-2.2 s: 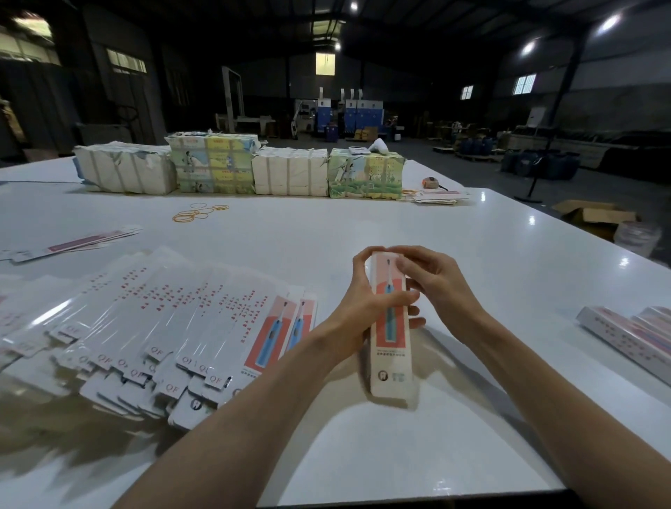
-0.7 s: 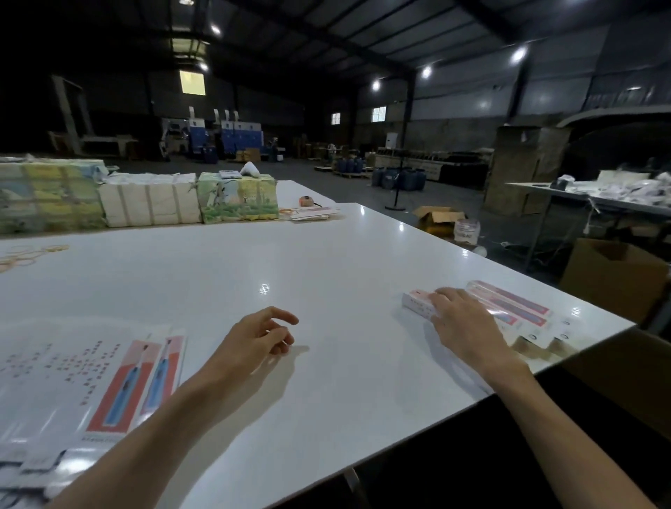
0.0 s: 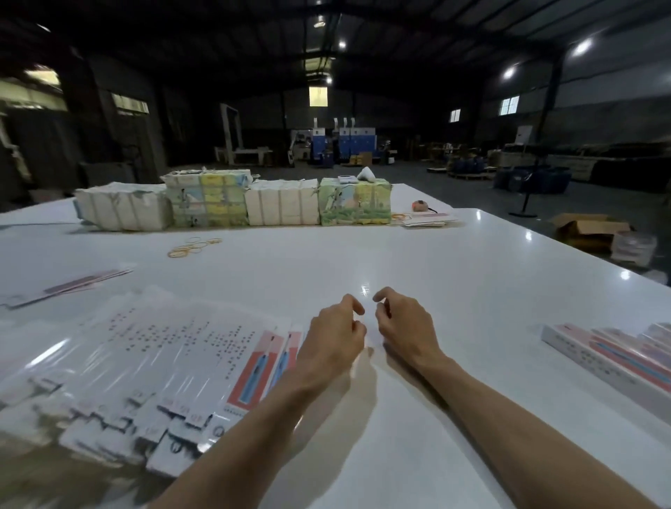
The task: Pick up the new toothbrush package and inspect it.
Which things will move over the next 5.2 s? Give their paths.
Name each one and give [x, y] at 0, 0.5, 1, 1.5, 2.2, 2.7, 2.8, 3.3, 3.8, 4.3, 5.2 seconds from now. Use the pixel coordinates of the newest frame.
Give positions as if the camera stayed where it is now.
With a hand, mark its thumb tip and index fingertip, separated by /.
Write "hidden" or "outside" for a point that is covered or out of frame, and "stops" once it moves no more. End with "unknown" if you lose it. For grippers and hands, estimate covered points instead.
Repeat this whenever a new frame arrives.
white and pink toothbrush package: [250, 376] [246, 386] [258, 351] [352, 337] [354, 343] [354, 335] [354, 335] [348, 333] [347, 344] [356, 354] [355, 357]
left hand: [359, 319]/[361, 310] [284, 370]/[245, 342] [287, 317]/[275, 322] [346, 286]/[373, 305] [348, 289]/[385, 327] [359, 288]/[377, 328] [357, 288]/[374, 325] [335, 281]/[326, 265] [379, 323]/[345, 269] [390, 335]/[361, 284] [389, 341]/[359, 274]
right hand: [386, 304]/[378, 300] [382, 305]/[371, 302] [377, 307]/[367, 308] [374, 282]/[374, 263] [369, 287]/[368, 292] [378, 280]/[367, 286] [375, 275]/[366, 278] [358, 283]/[368, 261] [356, 288]/[355, 280] [379, 280]/[375, 276] [381, 277]/[373, 279]

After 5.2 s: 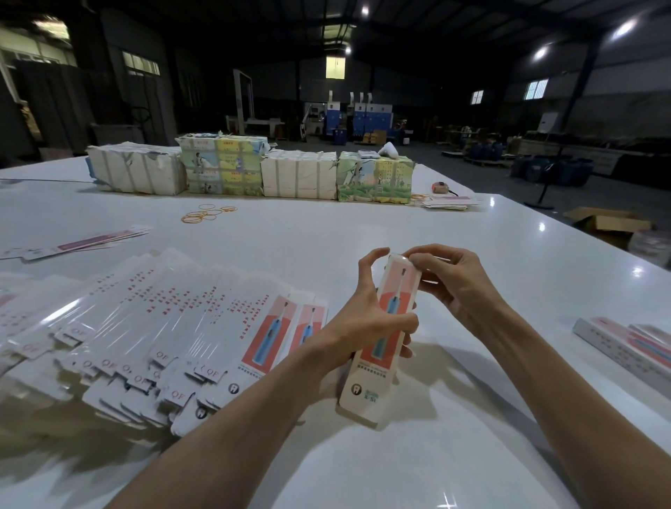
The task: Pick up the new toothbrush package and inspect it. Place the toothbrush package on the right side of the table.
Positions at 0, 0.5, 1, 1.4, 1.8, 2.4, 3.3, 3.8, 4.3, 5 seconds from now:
white and pink toothbrush package: [384, 336] [372, 329] [381, 328] [380, 308] [529, 317] outside [623, 350] stops
white and pink toothbrush package: [264, 339] [264, 339] [264, 339] [264, 339] [264, 339] [264, 339] [259, 354] [281, 323] [377, 325] [385, 333]
left hand: [420, 322]/[392, 250] [406, 308]/[378, 250] [398, 283]/[367, 256] [360, 253]/[353, 249] [410, 305]/[417, 295] [404, 321]/[424, 321] [311, 327]/[271, 296] [307, 295]/[301, 283] [358, 258]/[393, 280] [376, 266]/[407, 295]
right hand: [414, 256]/[405, 257] [400, 261]/[392, 256] [392, 268]/[389, 254] [358, 306]/[364, 268] [489, 328]/[501, 296] [572, 341]/[578, 308] [414, 288]/[403, 286] [410, 288]/[400, 290] [421, 261]/[418, 247] [396, 263]/[394, 272]

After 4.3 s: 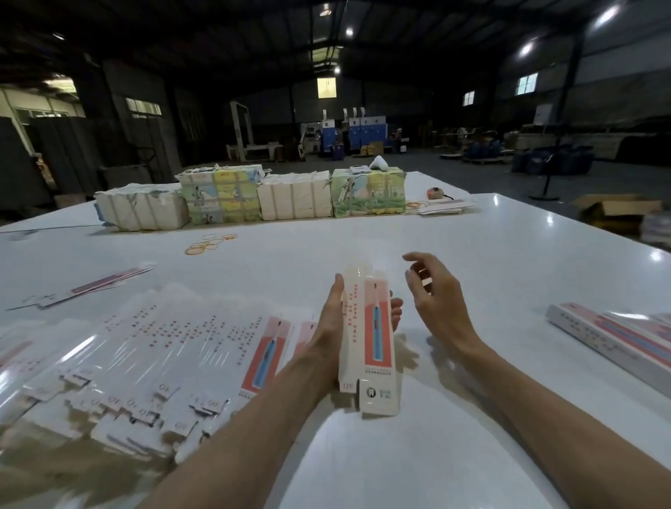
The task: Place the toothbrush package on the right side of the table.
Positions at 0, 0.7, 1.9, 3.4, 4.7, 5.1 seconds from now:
white and pink toothbrush package: [370, 338] [378, 345] [374, 330] [385, 342] [375, 344] [376, 348]
left hand: [346, 274]/[384, 292] [364, 280]/[398, 305] [346, 269]/[380, 287] [419, 322]/[385, 271] [410, 324]/[379, 269] [409, 322]/[375, 277]
right hand: [409, 271]/[405, 257] [384, 275]/[383, 285] [376, 270]/[379, 253] [404, 267]/[401, 262] [397, 272]/[386, 267] [392, 282]/[385, 279]

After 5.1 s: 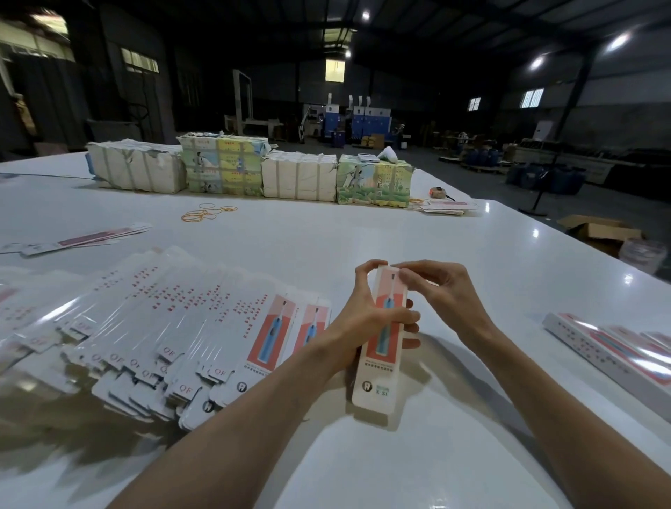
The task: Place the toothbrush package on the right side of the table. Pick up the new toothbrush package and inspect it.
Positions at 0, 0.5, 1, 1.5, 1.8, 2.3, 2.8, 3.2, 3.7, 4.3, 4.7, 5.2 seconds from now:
white and pink toothbrush package: [382, 336] [385, 313] [528, 334] [600, 360] [596, 353] stops
white and pink toothbrush package: [266, 338] [266, 338] [266, 338] [266, 338] [266, 338] [266, 338] [266, 338] [252, 344] [247, 334] [362, 296] [397, 329] [390, 327]
left hand: [417, 314]/[386, 266] [367, 265]/[364, 255] [405, 322]/[426, 321] [407, 328]/[430, 332] [394, 308]/[408, 311] [337, 336]/[298, 312] [330, 329]/[290, 318] [275, 316]/[247, 289] [275, 313]/[238, 285] [363, 265]/[362, 272] [367, 270]/[394, 302] [377, 265]/[414, 296]
right hand: [404, 273]/[397, 270] [368, 294]/[374, 277] [506, 336]/[509, 305] [553, 335]/[559, 305] [415, 281]/[414, 277] [414, 294]/[403, 289] [415, 297]/[404, 295] [415, 297]/[402, 296] [412, 297]/[400, 297] [412, 282]/[402, 278] [398, 275]/[393, 261] [403, 265]/[401, 270]

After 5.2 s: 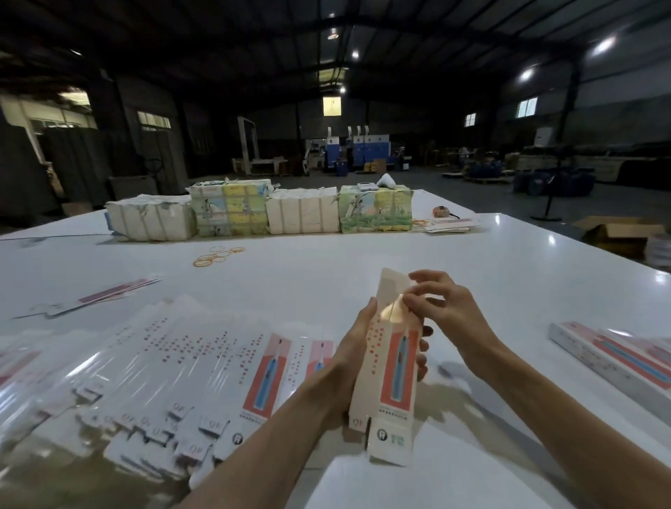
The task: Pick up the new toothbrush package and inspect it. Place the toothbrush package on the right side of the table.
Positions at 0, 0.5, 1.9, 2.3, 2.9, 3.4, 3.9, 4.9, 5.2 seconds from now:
white and pink toothbrush package: [390, 364] [393, 369] [387, 350] [384, 359] [388, 377] [388, 377] [391, 380] [389, 374] [394, 357]
left hand: [377, 297]/[419, 325] [394, 299]/[422, 340] [358, 292]/[352, 278] [423, 343]/[379, 275] [427, 357]/[392, 298] [425, 356]/[394, 294] [433, 363]/[394, 290] [404, 334]/[373, 294] [374, 299]/[361, 288]
right hand: [404, 294]/[402, 300] [416, 294]/[397, 299] [390, 308]/[399, 263] [391, 310]/[395, 278] [416, 298]/[406, 293] [409, 290]/[404, 296] [414, 295]/[405, 298] [395, 309]/[393, 291] [373, 323]/[375, 310]

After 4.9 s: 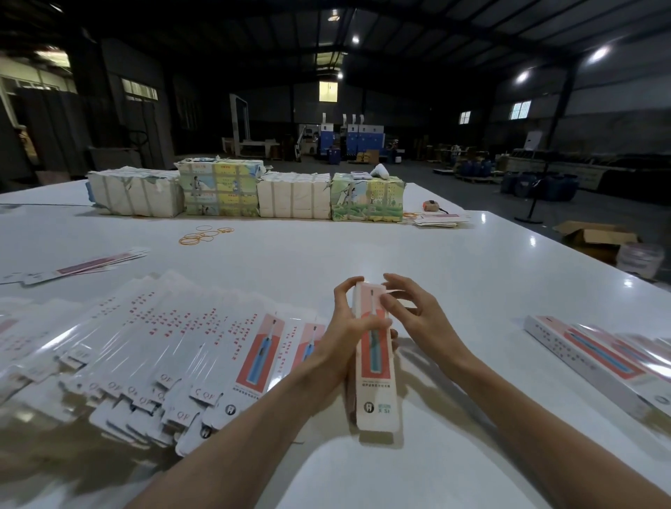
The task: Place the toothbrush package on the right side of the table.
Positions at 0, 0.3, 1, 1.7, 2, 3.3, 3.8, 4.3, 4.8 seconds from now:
white and pink toothbrush package: [375, 355] [380, 338] [574, 366] [609, 377] stops
white and pink toothbrush package: [255, 359] [255, 359] [255, 359] [255, 359] [255, 359] [359, 307] [390, 342] stops
left hand: [391, 318]/[364, 279] [365, 283]/[352, 273] [387, 329]/[399, 325] [381, 327]/[400, 325] [367, 316]/[365, 314] [377, 279]/[375, 286] [378, 288]/[405, 310] [387, 289]/[429, 324] [391, 288]/[408, 326]
right hand: [384, 295]/[382, 278] [362, 306]/[364, 295] [558, 357]/[552, 333] [439, 294]/[438, 295] [423, 314]/[414, 312] [418, 294]/[409, 286] [406, 292]/[402, 279] [413, 282]/[410, 290] [414, 279]/[403, 276]

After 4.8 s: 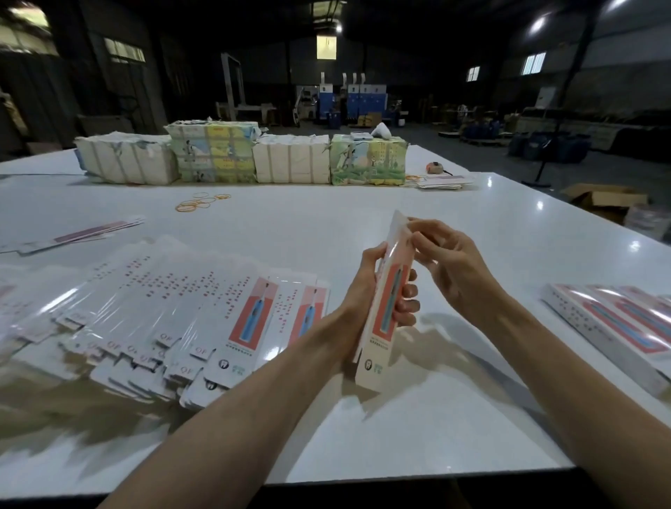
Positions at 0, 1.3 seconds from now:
white and pink toothbrush package: [387, 301] [391, 317]
left hand: [391, 247]/[409, 285] [427, 298]/[398, 245]

